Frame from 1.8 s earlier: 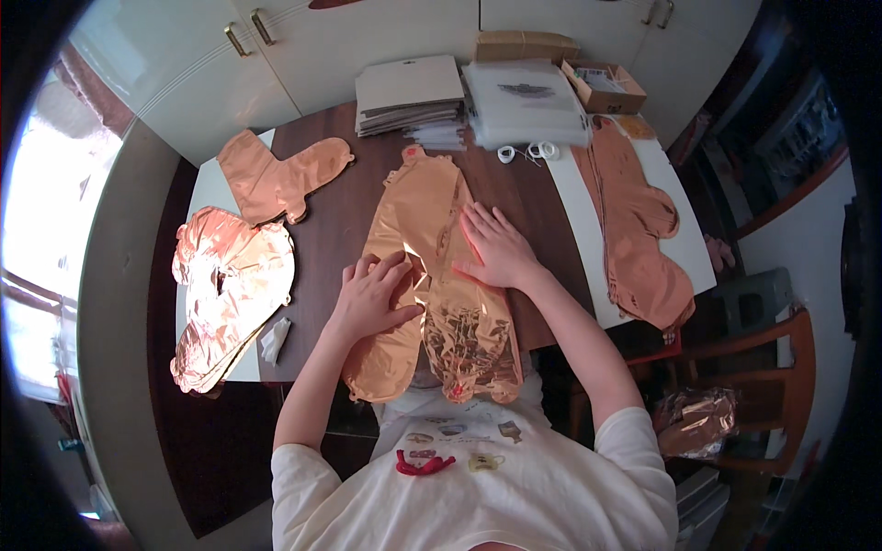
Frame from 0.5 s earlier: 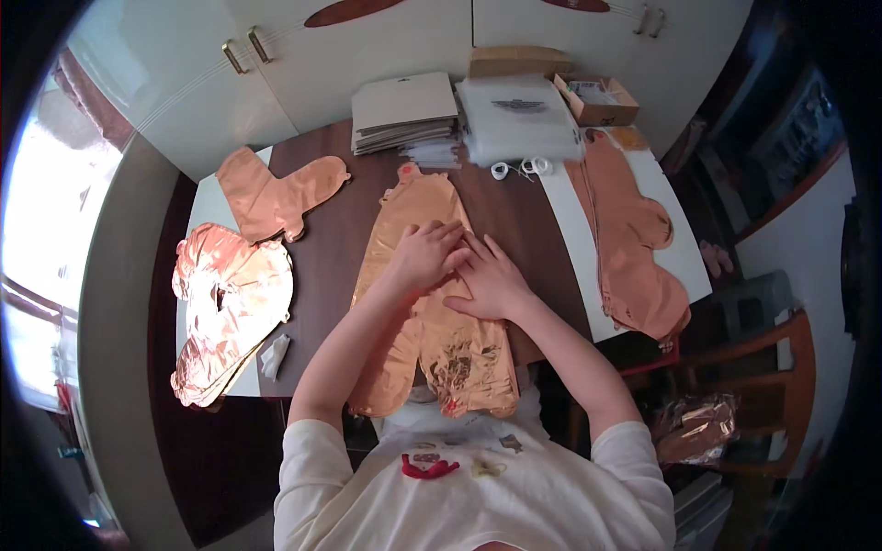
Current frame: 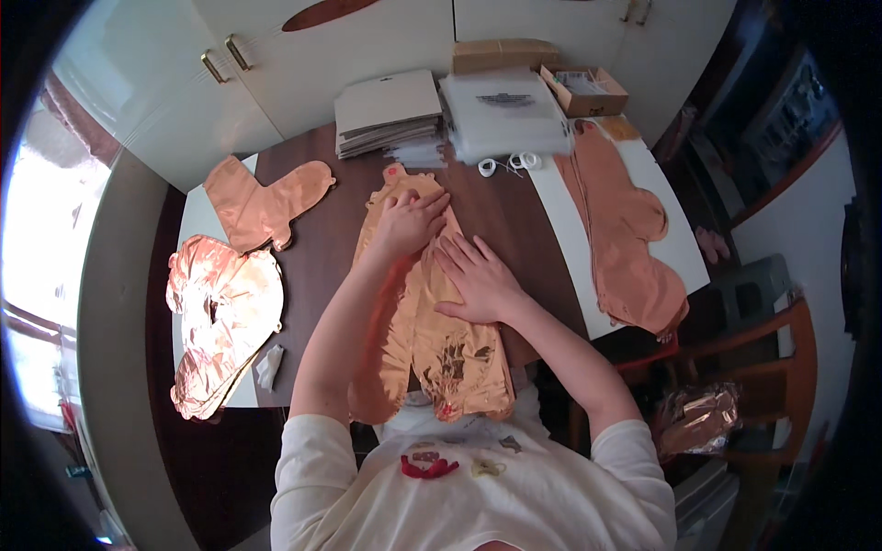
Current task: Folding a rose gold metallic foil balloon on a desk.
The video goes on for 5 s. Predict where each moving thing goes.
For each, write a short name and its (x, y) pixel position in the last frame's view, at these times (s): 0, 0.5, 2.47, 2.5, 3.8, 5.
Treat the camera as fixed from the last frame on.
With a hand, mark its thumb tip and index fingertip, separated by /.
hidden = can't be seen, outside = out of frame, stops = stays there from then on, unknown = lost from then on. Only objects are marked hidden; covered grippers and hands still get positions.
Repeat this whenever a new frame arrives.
left hand: (443, 222)/(444, 197) (451, 232)/(444, 190) (477, 396)/(467, 364) (471, 389)/(459, 353) (406, 304)/(384, 241) unknown
right hand: (438, 305)/(441, 248) (463, 344)/(458, 291) (467, 320)/(441, 320) (467, 319)/(442, 319) (474, 323)/(445, 319) (467, 325)/(461, 313)

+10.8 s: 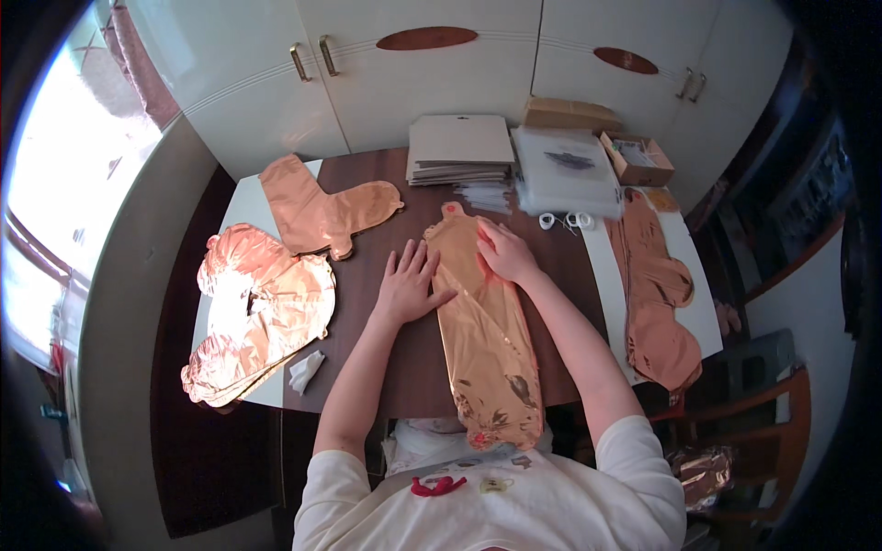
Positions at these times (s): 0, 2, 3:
left hand: (453, 294)/(434, 249) (458, 351)/(456, 284) (505, 159)/(483, 142)
right hand: (478, 241)/(479, 217) (488, 536)/(460, 548) (617, 420)/(614, 415)

